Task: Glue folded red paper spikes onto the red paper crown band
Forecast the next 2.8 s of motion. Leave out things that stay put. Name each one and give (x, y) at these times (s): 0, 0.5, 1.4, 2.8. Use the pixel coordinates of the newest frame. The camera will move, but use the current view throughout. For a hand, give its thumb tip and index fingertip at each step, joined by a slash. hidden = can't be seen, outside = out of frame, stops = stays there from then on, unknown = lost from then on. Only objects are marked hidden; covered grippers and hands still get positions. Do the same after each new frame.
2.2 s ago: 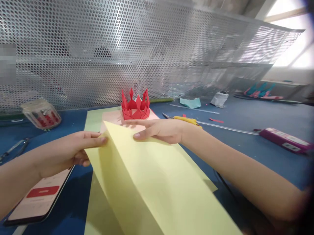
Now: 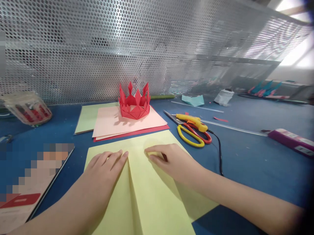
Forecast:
creased yellow paper sheet: (144, 195) (148, 193) (149, 193) (150, 189)
left hand: (106, 173)/(127, 156) (119, 179)/(131, 160) (129, 192)/(134, 165) (132, 211)/(134, 163)

